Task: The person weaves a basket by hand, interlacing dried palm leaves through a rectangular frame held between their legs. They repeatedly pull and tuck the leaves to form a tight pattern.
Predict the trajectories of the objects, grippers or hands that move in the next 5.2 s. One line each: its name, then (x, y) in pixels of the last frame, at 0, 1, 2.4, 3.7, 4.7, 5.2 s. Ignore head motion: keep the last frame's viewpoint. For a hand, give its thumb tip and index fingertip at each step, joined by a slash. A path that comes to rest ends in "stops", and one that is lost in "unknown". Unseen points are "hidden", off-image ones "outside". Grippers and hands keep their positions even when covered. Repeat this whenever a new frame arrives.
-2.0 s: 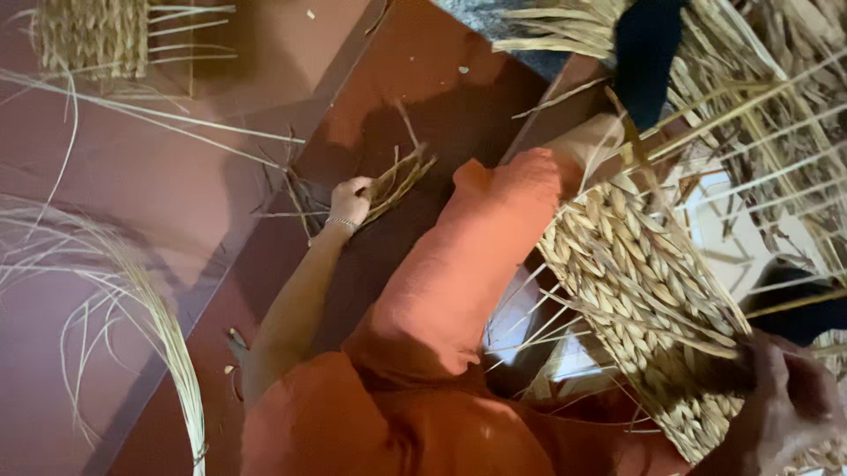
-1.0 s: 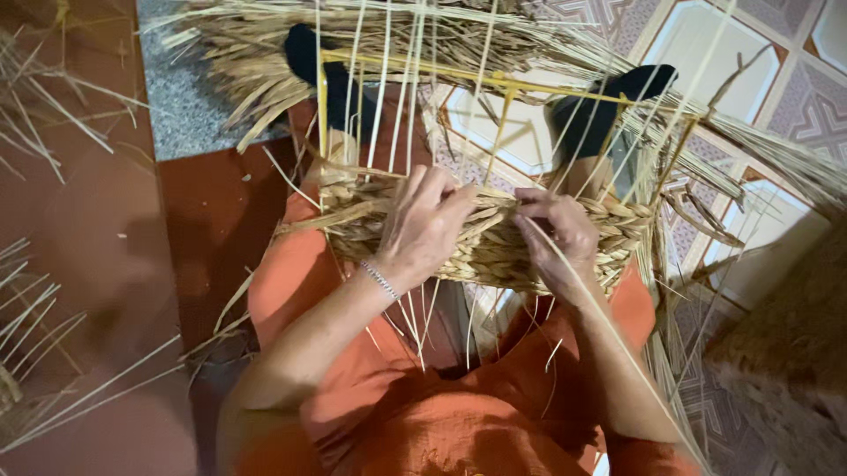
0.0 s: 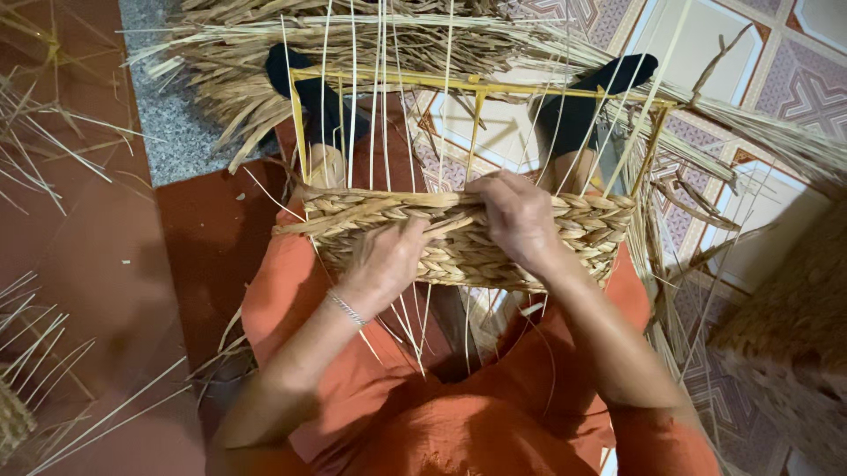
partly woven basket on a rectangular yellow frame: (470, 218) (467, 215) (456, 219) (466, 222) (486, 220) (488, 214)
left hand: (426, 231)/(420, 228) (460, 170)/(458, 126) (300, 183)/(310, 183) (313, 208)/(315, 211) (402, 291)/(392, 278) (336, 392)/(329, 390)
right hand: (489, 187)/(472, 179) (477, 187)/(473, 185) (620, 211)/(606, 208) (627, 211)/(624, 200) (456, 191)/(454, 186) (485, 176)/(496, 166)

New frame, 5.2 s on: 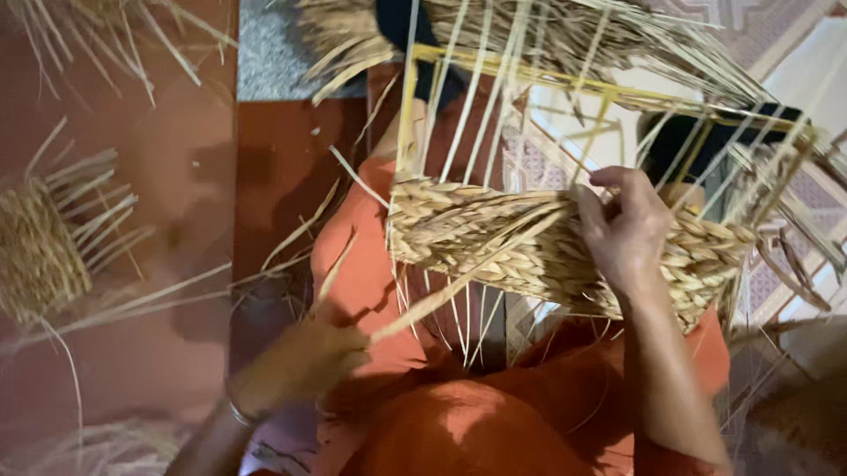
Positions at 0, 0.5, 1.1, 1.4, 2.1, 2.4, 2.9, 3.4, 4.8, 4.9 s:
partly woven basket on a rectangular yellow frame: (569, 227) (571, 203) (564, 205) (562, 226) (550, 228) (548, 230) (553, 231) stops
dried palm leaf strip: (299, 231) (287, 214) (307, 177) (333, 176) (439, 194) (435, 195) (440, 195) (440, 189) (435, 140) (433, 142)
left hand: (365, 357)/(358, 352) (288, 220)/(285, 214) (321, 172)/(316, 168) (357, 202)/(357, 192) (508, 255)/(507, 230) (465, 252)/(472, 239) (471, 249)/(465, 246) (466, 189)/(466, 181) (505, 253)/(497, 218) (490, 257)/(482, 221)
right hand: (580, 187)/(595, 180) (616, 178)/(622, 178) (606, 180)/(611, 177) (599, 195)/(595, 189) (558, 205)/(553, 199) (560, 208)/(539, 197) (537, 220)/(531, 208) (538, 216)/(532, 202) (533, 190)/(533, 185) (531, 190)/(545, 166)

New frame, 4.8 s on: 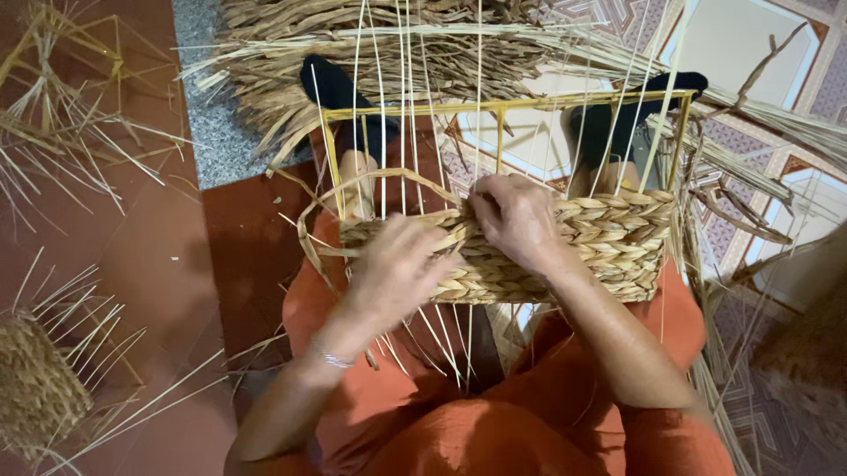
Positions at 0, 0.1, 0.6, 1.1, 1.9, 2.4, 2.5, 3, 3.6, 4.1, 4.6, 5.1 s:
dried palm leaf strip: (371, 173) (369, 175) (361, 232) hidden hidden hidden hidden hidden hidden hidden hidden hidden
left hand: (462, 260)/(446, 229) (456, 268)/(438, 236) (417, 220)/(423, 214) (452, 239)/(457, 219) (412, 222)/(409, 188) (376, 223)/(387, 203) (409, 238)/(393, 217) (369, 217)/(358, 213) (411, 177)/(412, 172) (357, 213)/(339, 168) (406, 250)/(401, 245) (265, 267)/(257, 264)
right hand: (478, 195)/(475, 190) (475, 196)/(480, 170) (464, 225)/(462, 220) (467, 204)/(482, 208) (455, 214)/(453, 210) (450, 193)/(460, 184) (457, 192)/(457, 171) (437, 208)/(433, 202) (446, 203)/(443, 205) (441, 218)/(432, 209) (432, 189)/(439, 185) (426, 212)/(410, 200)

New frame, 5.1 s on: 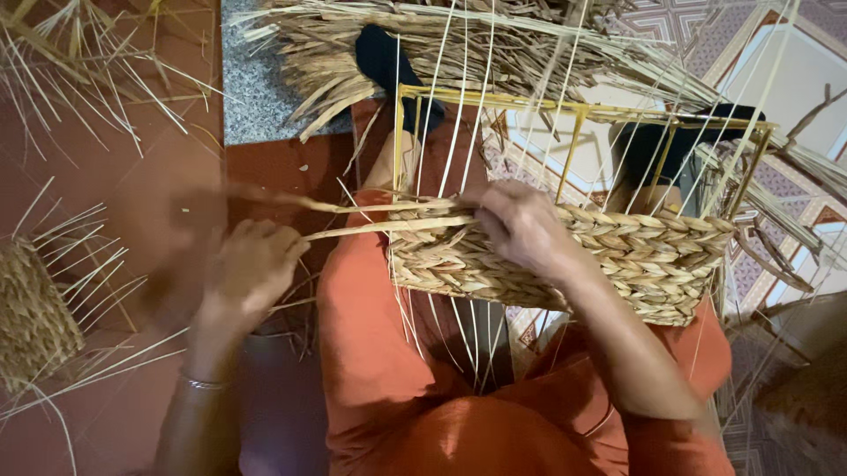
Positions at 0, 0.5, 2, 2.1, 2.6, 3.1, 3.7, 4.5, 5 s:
partly woven basket on a rectangular yellow frame: (559, 234) (567, 233) (563, 235) (563, 236) (565, 234) (565, 230) (565, 230) (568, 222) (573, 212)
left hand: (306, 239)/(297, 235) (422, 247)/(430, 231) (369, 188)/(366, 190) (379, 212)/(372, 203) (401, 217)/(403, 210) (438, 188)/(441, 181) (373, 178)/(407, 195) (267, 228)/(263, 221) (314, 274)/(306, 258)
right hand: (474, 209)/(463, 196) (482, 196)/(486, 188) (466, 186)/(474, 182) (464, 184)/(477, 164) (458, 210)/(450, 194) (465, 197)/(464, 194) (457, 184)/(453, 181) (461, 170)/(473, 175) (475, 165)/(479, 167)

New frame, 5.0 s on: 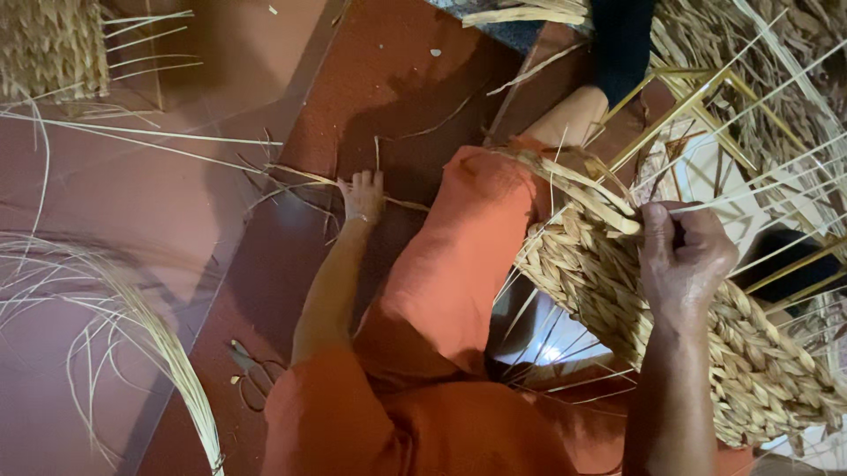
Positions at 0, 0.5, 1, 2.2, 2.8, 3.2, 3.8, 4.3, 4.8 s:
partly woven basket on a rectangular yellow frame: (688, 297) (681, 303) (681, 303) (681, 303) (677, 312) (669, 311) (673, 313) (669, 310) (669, 305)
dried palm leaf strip: (355, 189) (402, 116) (602, 309) (604, 331) (602, 194) (590, 194) (644, 218) (666, 228) (652, 174)
left hand: (382, 181)/(384, 160) (383, 139)/(379, 133) (487, 249)/(487, 232) (543, 276)/(550, 263) (619, 211)/(621, 205) (609, 222)/(607, 213) (559, 206)/(553, 195) (578, 199)/(566, 185) (572, 228)/(594, 219)
right hand: (658, 208)/(659, 212) (680, 217)/(723, 201) (608, 281)/(614, 260) (564, 280)/(576, 267) (628, 243)/(636, 243) (633, 232)/(640, 235) (619, 239)/(624, 215) (620, 219)/(621, 217) (623, 219)/(625, 212)

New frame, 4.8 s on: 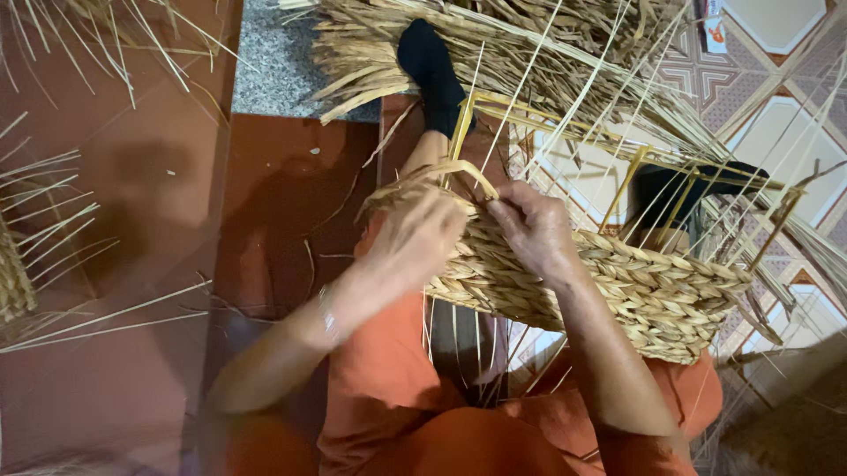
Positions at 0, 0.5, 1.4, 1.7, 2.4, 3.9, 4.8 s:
dried palm leaf strip: (443, 168) (475, 133) (424, 188) (426, 203) (422, 200) hidden hidden
left hand: (450, 232)/(462, 218) (477, 151)/(478, 144) (441, 192)/(442, 142) (412, 190)/(410, 191) (401, 232)/(394, 217) (410, 275)/(415, 254) (460, 169)/(449, 160)
right hand: (491, 208)/(490, 201) (487, 210)/(486, 208) (471, 208)/(471, 202) (474, 193)/(480, 199) (464, 201)/(456, 192) (451, 211)/(452, 198) (476, 184)/(477, 180)

